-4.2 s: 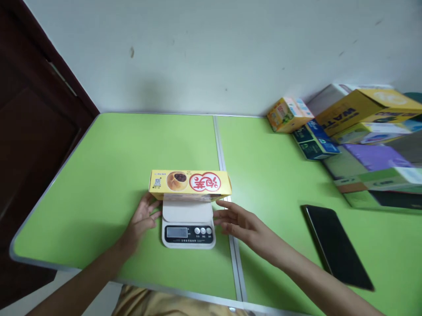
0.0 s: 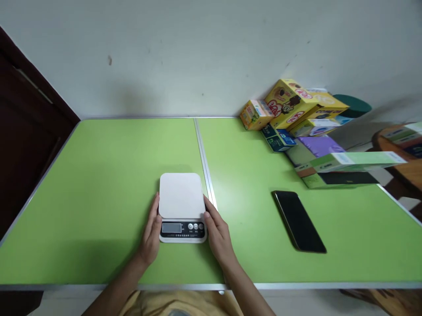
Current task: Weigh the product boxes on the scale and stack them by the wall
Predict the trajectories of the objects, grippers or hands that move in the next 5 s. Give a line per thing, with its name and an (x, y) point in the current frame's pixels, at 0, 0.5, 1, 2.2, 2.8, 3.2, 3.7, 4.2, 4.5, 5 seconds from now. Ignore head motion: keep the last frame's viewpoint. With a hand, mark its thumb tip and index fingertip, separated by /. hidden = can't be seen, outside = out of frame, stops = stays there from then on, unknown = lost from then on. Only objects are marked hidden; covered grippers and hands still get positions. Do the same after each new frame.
yellow cream puff box: (289, 104) (289, 104) (289, 104) (320, 111) (197, 192) (196, 193) (199, 187) (105, 116) (94, 111) (92, 111)
left hand: (159, 215)/(159, 195) (161, 213)/(155, 197) (197, 189)/(207, 182) (294, 104)/(334, 76) (170, 200)/(183, 174) (135, 213)/(137, 184) (157, 198)/(161, 177) (91, 125)/(88, 117) (81, 109)/(81, 110) (86, 120)/(82, 112)
right hand: (205, 212)/(203, 196) (206, 212)/(204, 195) (245, 165)/(236, 164) (362, 98)/(362, 83) (227, 199)/(218, 173) (238, 210)/(234, 180) (214, 194)/(205, 179) (119, 121)/(117, 113) (106, 115)/(109, 113) (112, 118)/(114, 115)

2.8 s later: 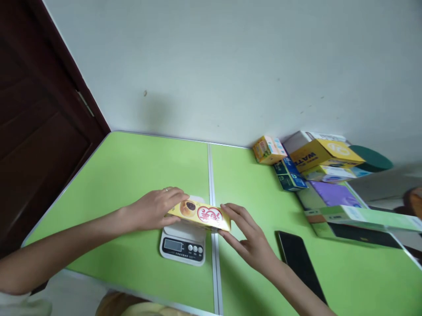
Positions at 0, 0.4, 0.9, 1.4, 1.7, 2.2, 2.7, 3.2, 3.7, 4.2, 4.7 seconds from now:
yellow cream puff box: (199, 215) (198, 215) (203, 212) (134, 131) (125, 124) stops
light green and white long box: (363, 217) (363, 217) (363, 217) (363, 217) (363, 217) (363, 217) (363, 217) (363, 217) (363, 217) (379, 219) (268, 223)
left hand: (176, 217)/(190, 197) (144, 221)/(149, 196) (164, 212)/(171, 194) (120, 136)/(119, 129) (114, 121)/(113, 121) (116, 130)/(114, 123) (164, 200)/(171, 199) (219, 253)/(235, 249) (359, 240)/(375, 241) (347, 223)/(347, 210) (243, 222)/(238, 211)
right hand: (225, 228)/(220, 204) (235, 241)/(235, 212) (215, 221)/(209, 205) (143, 136)/(143, 129) (133, 128)/(135, 126) (137, 131)/(139, 128) (170, 193)/(165, 195) (219, 255)/(215, 232) (385, 238)/(373, 229) outside (315, 246)/(313, 232)

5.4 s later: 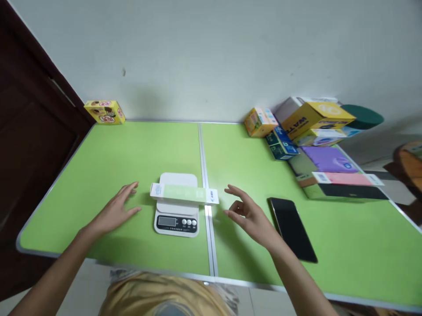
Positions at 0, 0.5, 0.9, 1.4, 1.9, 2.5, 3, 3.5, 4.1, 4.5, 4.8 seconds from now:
light green and white long box: (184, 194) (186, 194) (141, 146) (113, 127) (114, 125) stops
black long box: (347, 191) (347, 191) (347, 191) (347, 191) (347, 191) (347, 191) (347, 191) (347, 191) (320, 197) (226, 197) (185, 196)
left hand: (139, 206)/(137, 183) (152, 198)/(157, 187) (122, 150)/(122, 141) (99, 129)/(98, 123) (103, 126)/(99, 120) (146, 191)/(152, 187) (223, 204)/(234, 197) (324, 205)/(316, 185) (300, 192)/(303, 182) (202, 193)/(201, 180) (161, 198)/(162, 187)
right hand: (226, 209)/(225, 188) (208, 197)/(204, 188) (155, 146)/(156, 142) (124, 128)/(126, 121) (126, 126)/(126, 118) (152, 185)/(146, 186) (245, 208)/(231, 195) (396, 205)/(414, 194) (375, 220)/(371, 206) (268, 218)/(266, 204) (213, 208)/(211, 193)

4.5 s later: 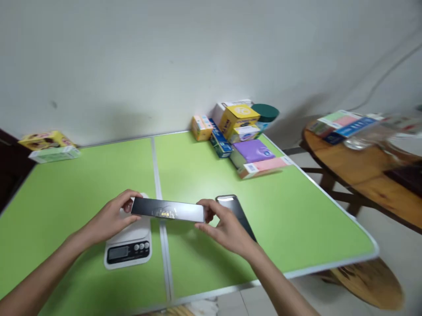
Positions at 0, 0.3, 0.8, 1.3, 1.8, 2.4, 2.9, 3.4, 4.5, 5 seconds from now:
black long box: (168, 211) (135, 218) (138, 218) (134, 214) (70, 181) (65, 163) (63, 163) stops
pink and white long box: (265, 167) (265, 167) (265, 167) (265, 167) (265, 167) (265, 167) (265, 167) (265, 167) (265, 167) (245, 183)
left hand: (138, 215)/(141, 200) (105, 229)/(108, 216) (87, 237)/(88, 214) (100, 226)/(107, 209) (52, 190)/(50, 180) (52, 169)/(45, 162) (50, 169)/(43, 163) (54, 181)/(49, 171) (244, 181)/(239, 163) (218, 186)/(220, 177)
right hand: (197, 223)/(196, 209) (156, 225)/(155, 210) (171, 219)/(173, 202) (146, 215)/(142, 205) (79, 181)/(81, 174) (74, 165)/(82, 156) (73, 165)/(84, 156) (75, 176)/(75, 171) (285, 172)/(297, 161) (267, 189)/(267, 180)

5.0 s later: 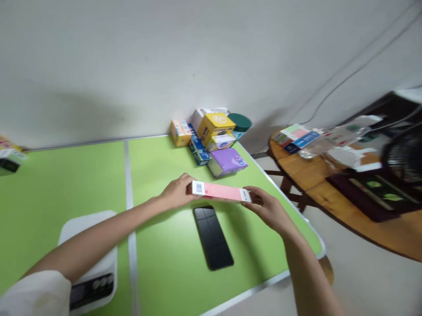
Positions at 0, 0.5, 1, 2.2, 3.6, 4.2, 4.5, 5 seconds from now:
pink and white long box: (221, 192) (84, 237) (92, 237) outside outside stops
left hand: (194, 197)/(197, 187) (40, 258)/(46, 235) (22, 272)/(36, 243) outside outside (144, 272)/(161, 252) (213, 205)/(212, 186) (226, 178)/(220, 169)
right hand: (241, 200)/(240, 189) (114, 239)/(113, 227) (125, 241)/(130, 217) outside/(0, 147) (43, 271)/(49, 250) (173, 247)/(166, 231) (229, 188)/(229, 181) (243, 164)/(241, 168)

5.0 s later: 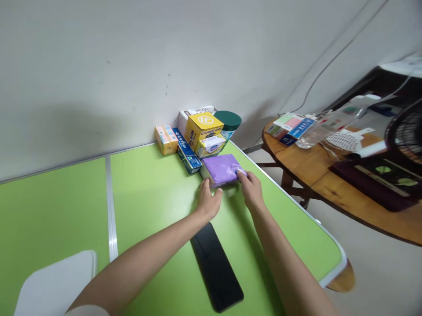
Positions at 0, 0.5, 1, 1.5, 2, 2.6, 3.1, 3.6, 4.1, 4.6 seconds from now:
purple tissue pack: (222, 169) (155, 243) (38, 314) (54, 309) outside outside outside outside stops
left hand: (221, 189)/(212, 178) (111, 284)/(111, 239) outside outside/(2, 315) outside outside outside outside outside/(128, 273) (190, 183)/(188, 169)
right hand: (237, 170)/(236, 174) (169, 268)/(183, 250) (91, 303)/(98, 289) unknown

